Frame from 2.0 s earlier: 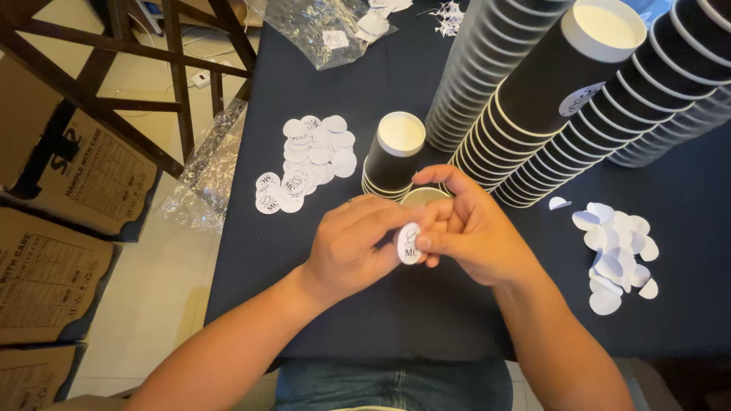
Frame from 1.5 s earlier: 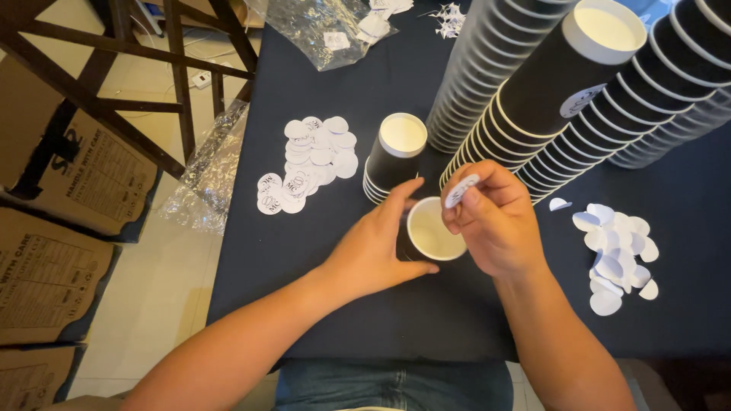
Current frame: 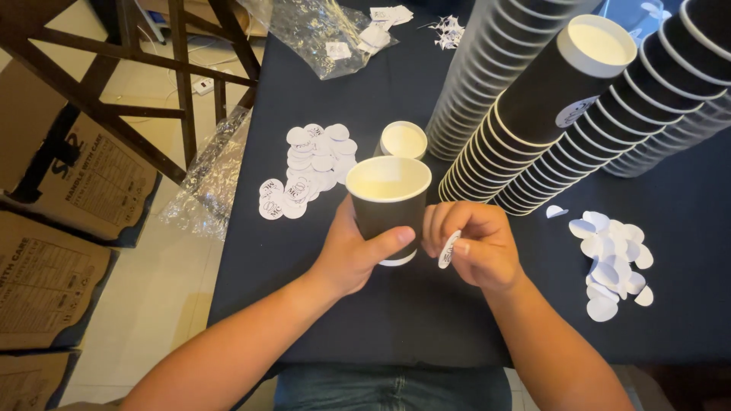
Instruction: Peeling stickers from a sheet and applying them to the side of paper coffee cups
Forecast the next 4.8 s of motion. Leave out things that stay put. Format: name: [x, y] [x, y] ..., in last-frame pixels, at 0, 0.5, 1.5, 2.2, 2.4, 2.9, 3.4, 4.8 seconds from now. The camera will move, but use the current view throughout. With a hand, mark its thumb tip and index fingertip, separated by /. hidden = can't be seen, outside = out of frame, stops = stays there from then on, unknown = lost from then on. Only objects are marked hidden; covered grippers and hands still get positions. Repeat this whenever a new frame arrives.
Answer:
black paper cup: [389, 209] [395, 203] [397, 197] [404, 203] [405, 203] [403, 202] [405, 202] [404, 208]
round white MC logo sticker: [449, 249] [452, 228] [418, 230] [418, 225] [418, 225] [415, 223] stops
left hand: [410, 234]/[396, 181] [406, 221]/[399, 176] [382, 191]/[393, 168] [398, 208]/[400, 163] [407, 212]/[402, 167] [423, 221]/[403, 171] [422, 214]/[404, 175] [380, 206]/[408, 176]
right hand: [452, 249]/[449, 253] [457, 223]/[449, 236] [426, 222]/[433, 226] [425, 217]/[435, 223] [424, 218]/[432, 223] [424, 217]/[432, 222] [423, 219]/[431, 223] [572, 255]/[568, 262]

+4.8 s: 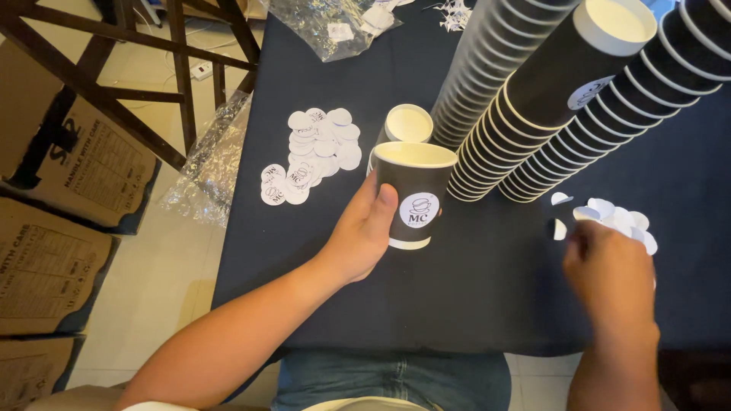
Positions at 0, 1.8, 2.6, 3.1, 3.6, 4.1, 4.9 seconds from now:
black paper cup: [412, 192] [692, 39] [593, 52] stops
round white MC logo sticker: [419, 210] outside [583, 74] stops
black paper cup: [405, 128] [405, 128] [413, 165] [426, 174] [496, 140] [409, 220] [427, 220]
short stack of black cups: hidden [395, 183] [396, 196] [396, 201] [410, 167] [410, 150] [410, 150]
left hand: [390, 188]/[416, 160] [425, 205]/[377, 147] [419, 208]/[399, 141] [429, 225]/[411, 163] [425, 201]/[398, 146] [339, 183]/[334, 147] [298, 178]/[301, 146]
right hand: [580, 241]/[575, 249] outside [396, 163]/[433, 126] [416, 148]/[451, 129] [514, 167]/[552, 115] [418, 253]/[445, 204] [426, 271]/[453, 175]

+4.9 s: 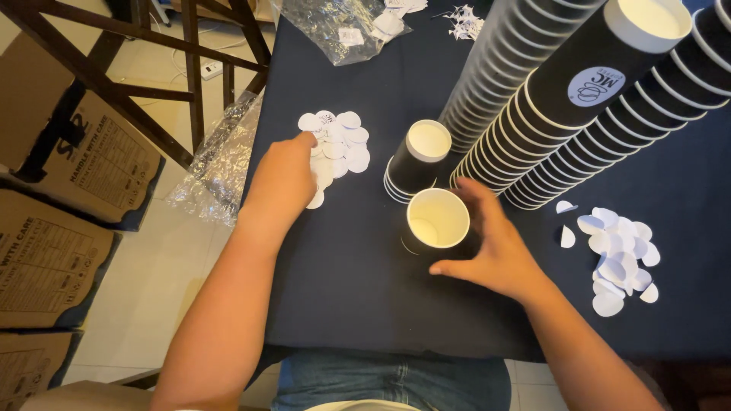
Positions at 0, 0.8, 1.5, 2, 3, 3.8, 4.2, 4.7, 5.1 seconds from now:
round white MC logo sticker: hidden [400, 189] [444, 189] [435, 185] [433, 193] stops
left hand: [307, 179]/[310, 148] [398, 183]/[397, 155] [434, 203]/[434, 176] [421, 192]/[427, 173] [429, 202]/[433, 189] [427, 207]/[432, 193] stops
right hand: [431, 274]/[460, 180] [455, 193]/[441, 183] [439, 199]/[469, 174] [435, 191]/[449, 183] [434, 202]/[439, 200] [436, 209]/[440, 208] stops

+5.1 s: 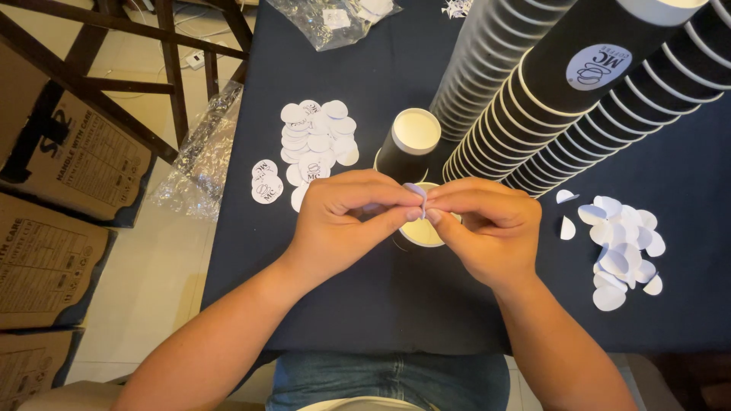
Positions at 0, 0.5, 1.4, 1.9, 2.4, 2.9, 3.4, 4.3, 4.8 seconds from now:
round white MC logo sticker: [418, 198] [418, 196] [417, 196] [417, 197] [414, 200] [411, 207] [416, 213] [419, 192] [418, 186]
left hand: [417, 212]/[421, 198] [416, 210]/[420, 197] [417, 213]/[419, 198] [420, 218]/[420, 199] [421, 221]/[419, 201] [411, 216]/[409, 197] [410, 220]/[390, 200] [414, 204]/[412, 179] [415, 195]/[411, 184]
right hand: [426, 209]/[429, 209] [425, 210]/[427, 208] [423, 211]/[428, 207] [424, 212]/[427, 208] [424, 210]/[425, 210] [420, 215]/[422, 212] [416, 216]/[422, 209] [424, 200]/[452, 147] [425, 195]/[457, 142]

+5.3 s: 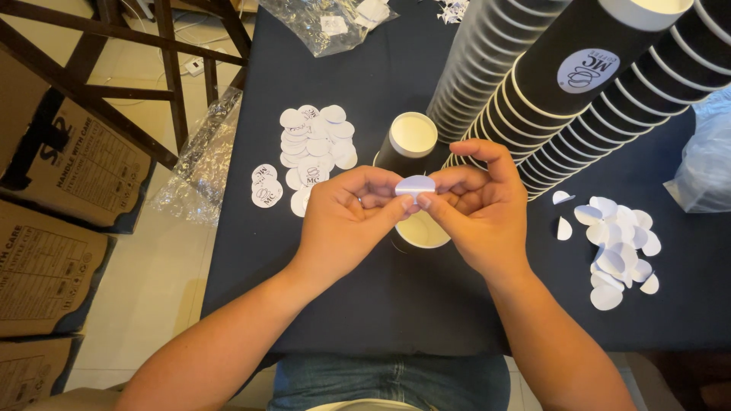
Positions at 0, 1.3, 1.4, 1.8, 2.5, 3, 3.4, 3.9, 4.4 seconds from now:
black paper cup: [421, 226] [421, 226] [421, 226] [421, 226] [421, 226] [421, 226] [418, 217] [399, 195] [395, 190]
round white MC logo sticker: [415, 190] [414, 193] [417, 198] [416, 205] [422, 215] [443, 201] [471, 164] [437, 207] [414, 205]
left hand: [412, 200]/[409, 183] [412, 201]/[413, 195] [411, 204]/[409, 198] [408, 207]/[406, 206] [402, 214]/[414, 205] [423, 240]/[414, 169] [433, 257]/[416, 192] [395, 189]/[402, 157] [386, 181]/[394, 145]
right hand: [422, 198]/[456, 146] [414, 203]/[446, 156] [415, 202]/[444, 161] [421, 206]/[457, 159] [444, 204]/[428, 156] [448, 206]/[434, 164] [479, 165]/[475, 157] [442, 205]/[448, 199] [419, 203]/[432, 196]

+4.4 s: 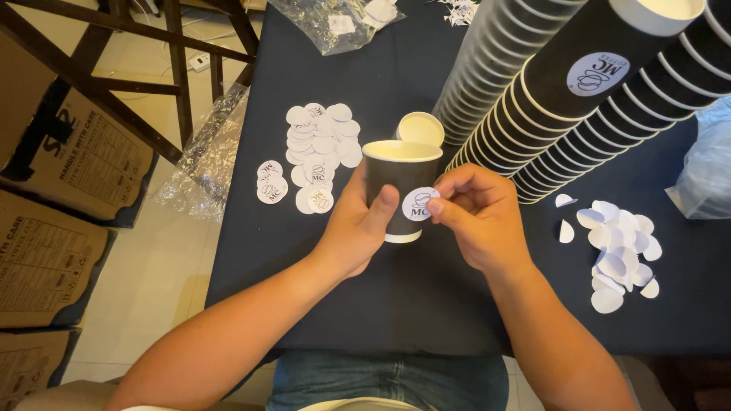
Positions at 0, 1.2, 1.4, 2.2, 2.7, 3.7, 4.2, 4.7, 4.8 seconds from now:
black paper cup: [402, 188] [400, 185] [402, 184] [389, 186] [385, 185] [389, 190] [392, 191] [405, 196] [407, 195]
round white MC logo sticker: [420, 204] [417, 206] [416, 205] [398, 202] [397, 203] [401, 209] [402, 210] [416, 214] [417, 213]
left hand: [394, 179]/[402, 144] [420, 193]/[404, 154] [426, 197]/[404, 154] [400, 186]/[404, 162] [399, 190]/[399, 157] [404, 198]/[406, 166] [407, 199]/[409, 168] [408, 198]/[411, 159] [410, 198]/[412, 158]
right hand: [426, 202]/[438, 196] [418, 205]/[433, 200] [419, 206]/[433, 201] [485, 180]/[457, 172] [466, 178]/[477, 160] [514, 192]/[559, 146] [518, 190]/[562, 157] [437, 213]/[439, 210] [435, 210]/[437, 211]

